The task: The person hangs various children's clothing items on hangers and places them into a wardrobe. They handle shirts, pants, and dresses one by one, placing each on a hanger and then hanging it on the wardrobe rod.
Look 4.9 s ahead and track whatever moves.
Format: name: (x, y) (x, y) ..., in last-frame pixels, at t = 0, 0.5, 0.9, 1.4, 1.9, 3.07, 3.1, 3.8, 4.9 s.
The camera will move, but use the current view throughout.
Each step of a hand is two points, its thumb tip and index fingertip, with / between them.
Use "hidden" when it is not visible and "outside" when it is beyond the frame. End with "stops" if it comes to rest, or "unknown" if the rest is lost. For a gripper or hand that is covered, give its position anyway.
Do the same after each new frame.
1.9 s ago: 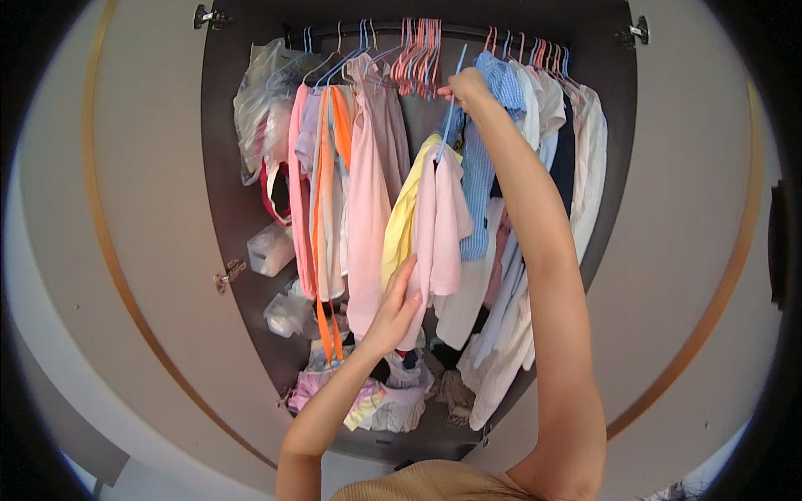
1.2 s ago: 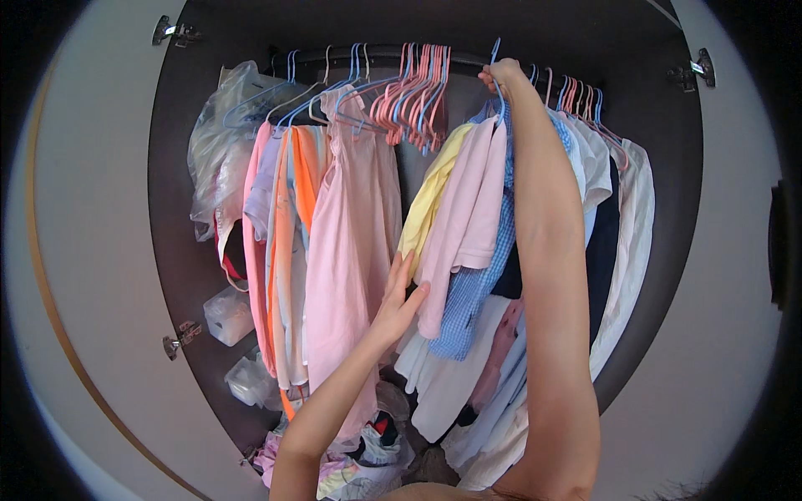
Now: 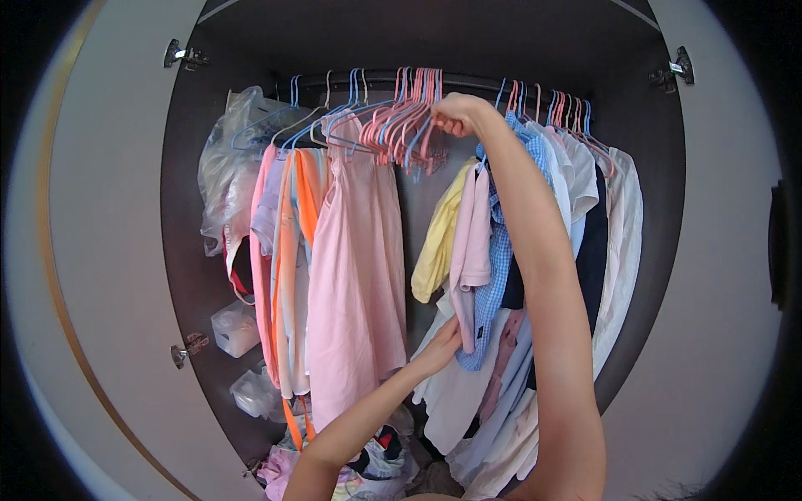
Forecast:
pink and yellow clothes on a blue hanger: (460, 238) outside stops
pink plastic hanger: (434, 125) (471, 114) (419, 438) (400, 488) (377, 486) (384, 490) (371, 493) outside outside
black printed T-shirt: hidden hidden (344, 457) (344, 457) hidden outside outside hidden outside
left hand: (465, 329)/(467, 310) (406, 379)/(401, 355) (340, 481)/(349, 473) outside outside outside/(298, 493) outside/(288, 496) unknown
right hand: (430, 112)/(433, 120) (466, 91)/(460, 104) (407, 445)/(429, 413) (384, 486)/(388, 482) (368, 468)/(371, 471) outside outside outside outside

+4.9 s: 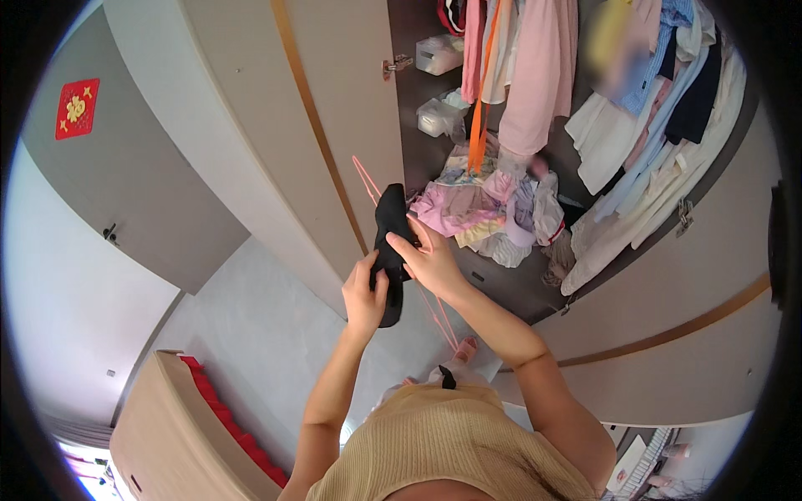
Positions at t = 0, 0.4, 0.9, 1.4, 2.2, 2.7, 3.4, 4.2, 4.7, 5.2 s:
pink plastic hanger: (411, 257) (421, 273) (418, 251) (431, 284) (385, 282) (416, 247) (446, 205) (424, 217) (477, 252) (544, 251)
black printed T-shirt: (391, 250) (421, 313) (406, 295) (358, 311) (348, 263) (378, 241) (436, 244) (441, 270) (465, 282) (546, 276)
left hand: (381, 270)/(372, 250) (384, 254)/(388, 254) (387, 281)/(384, 277) (328, 258)/(324, 261) (357, 261)/(350, 260) (395, 281)/(395, 261) (440, 317)/(440, 311) (365, 241)/(347, 216) (380, 240)/(381, 239) (501, 233)/(500, 229)
right hand: (391, 236)/(397, 237) (394, 278)/(397, 264) (418, 270)/(416, 264) (452, 296)/(437, 291) (381, 274)/(372, 280) (413, 241)/(412, 248) (435, 167)/(442, 187) (418, 220)/(431, 224) (477, 247)/(479, 251) (544, 250)/(546, 255)

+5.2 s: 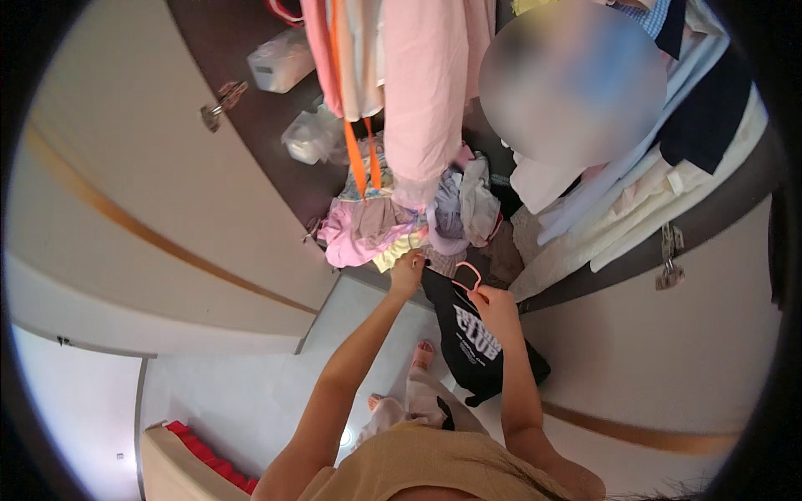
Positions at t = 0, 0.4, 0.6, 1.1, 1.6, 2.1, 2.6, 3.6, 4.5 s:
pink plastic hanger: (474, 293) (497, 283) (499, 276) (513, 275) (517, 275) (488, 295) (295, 369) (293, 377) (420, 283)
black printed T-shirt: (476, 338) (488, 289) (487, 282) (497, 296) (503, 300) (483, 328) (287, 420) (312, 442) (404, 368)
lavender button-up shirt: (447, 210) (448, 212) (444, 202) (441, 209) (480, 157) (381, 205) (218, 491) (239, 390) (255, 355)
left hand: (422, 257)/(420, 250) (445, 239)/(444, 238) (444, 225)/(441, 231) (432, 239)/(429, 239) (473, 142)/(480, 140) (340, 135)/(340, 136) (185, 468)/(191, 479) (208, 381)/(232, 371) (194, 329)/(188, 322)
right hand: (472, 294)/(478, 296) (496, 281)/(499, 288) (499, 276)/(501, 282) (508, 276)/(512, 282) (517, 275)/(519, 283) (481, 290)/(490, 295) (284, 390)/(268, 344) (278, 382)/(299, 378) (406, 287)/(439, 297)

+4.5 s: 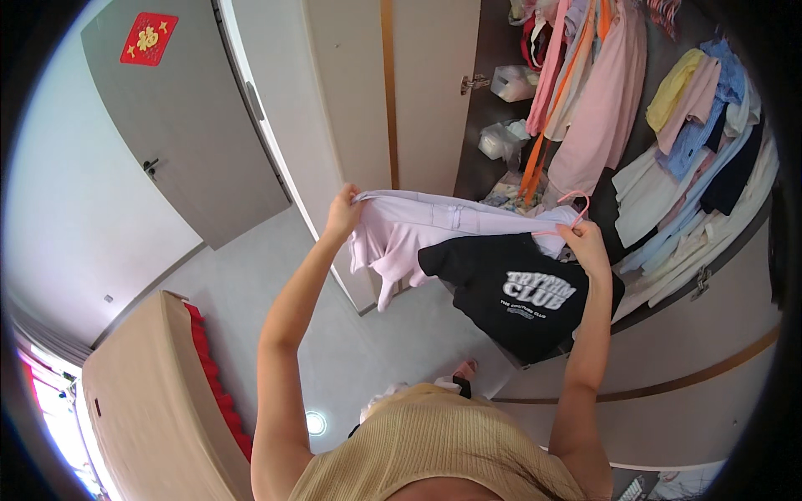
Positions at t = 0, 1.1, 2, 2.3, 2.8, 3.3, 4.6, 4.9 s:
pink plastic hanger: (566, 228) (498, 236) (412, 190) (393, 173) (419, 171) (453, 204) (498, 197) (525, 196)
black printed T-shirt: (526, 292) (471, 308) (429, 263) (427, 243) (423, 243) (446, 267) (485, 279) (499, 259)
lavender button-up shirt: (426, 232) (419, 247) (481, 246) (474, 235) (467, 239) (485, 278) (527, 293) (534, 296)
left hand: (366, 199)/(361, 194) (465, 239)/(464, 231) (375, 197)/(370, 190) (361, 190)/(355, 185) (385, 185)/(377, 182) (395, 196)/(395, 184) (485, 280)/(484, 266) (521, 303)/(526, 305)
right hand: (559, 227)/(572, 244) (485, 236)/(489, 253) (531, 235)/(530, 221) (516, 218)/(522, 225) (450, 283)/(458, 272) (454, 212)/(454, 207) (495, 204)/(501, 209) (518, 203)/(523, 210)

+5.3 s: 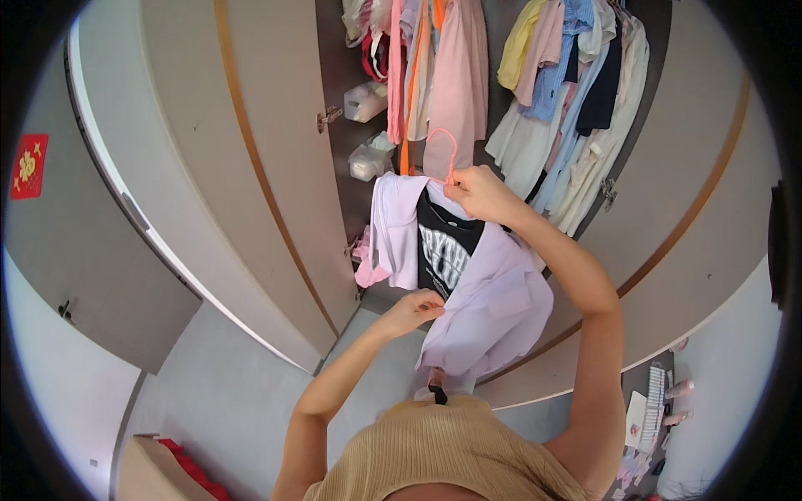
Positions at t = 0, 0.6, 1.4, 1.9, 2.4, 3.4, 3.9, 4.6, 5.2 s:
pink plastic hanger: (450, 183) (534, 69) outside outside outside outside hidden hidden hidden
black printed T-shirt: (445, 250) (515, 170) (530, 1) outside (520, 74) (517, 88) (515, 98) stops
lavender button-up shirt: (482, 282) (484, 66) (533, 40) (526, 29) (537, 33) (530, 13) (526, 68) stops
blue plastic hanger: hidden hidden hidden hidden outside outside (514, 104) (498, 270) (496, 260)
left hand: (441, 309)/(443, 307) (472, 179)/(458, 151) (521, 85)/(520, 65) (514, 53)/(514, 51) (548, 83)/(552, 77) (517, 89)/(516, 87) (491, 187)/(494, 186) (447, 288)/(452, 291) (435, 303)/(439, 306)
right hand: (449, 186)/(456, 193) (525, 70)/(532, 80) outside outside outside outside (522, 103)/(520, 102) (492, 249)/(496, 243) (484, 246)/(488, 248)

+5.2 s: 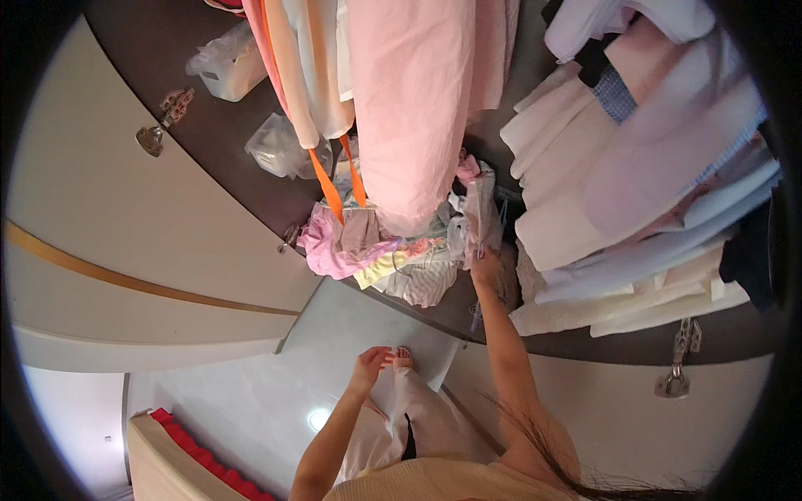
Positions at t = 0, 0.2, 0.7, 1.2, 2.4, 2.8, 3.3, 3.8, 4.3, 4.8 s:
blue plastic hanger: (489, 263) (488, 246) (488, 289) (436, 400) (280, 356) (277, 372) (243, 369) (215, 371) (217, 412) (244, 413)
pale pink child's pants: (479, 219) (463, 258) (414, 412) (325, 453) (198, 441) (222, 449) (225, 472) (210, 447) (231, 471) (220, 448)
left hand: (384, 350)/(391, 348) (380, 351)/(388, 348) (355, 382)/(360, 369) (319, 413)/(319, 395) (176, 450)/(133, 434) (193, 438)/(160, 424) (196, 456)/(184, 446) (192, 432)/(201, 420) (206, 438)/(217, 423) (187, 427)/(191, 405)
right hand: (474, 249)/(481, 251) (475, 263)/(481, 263) (477, 340)/(483, 344) outside/(386, 495) (249, 396)/(247, 380) (229, 394)/(223, 382) (251, 440)/(243, 418) (215, 427)/(213, 417) (239, 460)/(214, 451) (256, 452)/(243, 436)

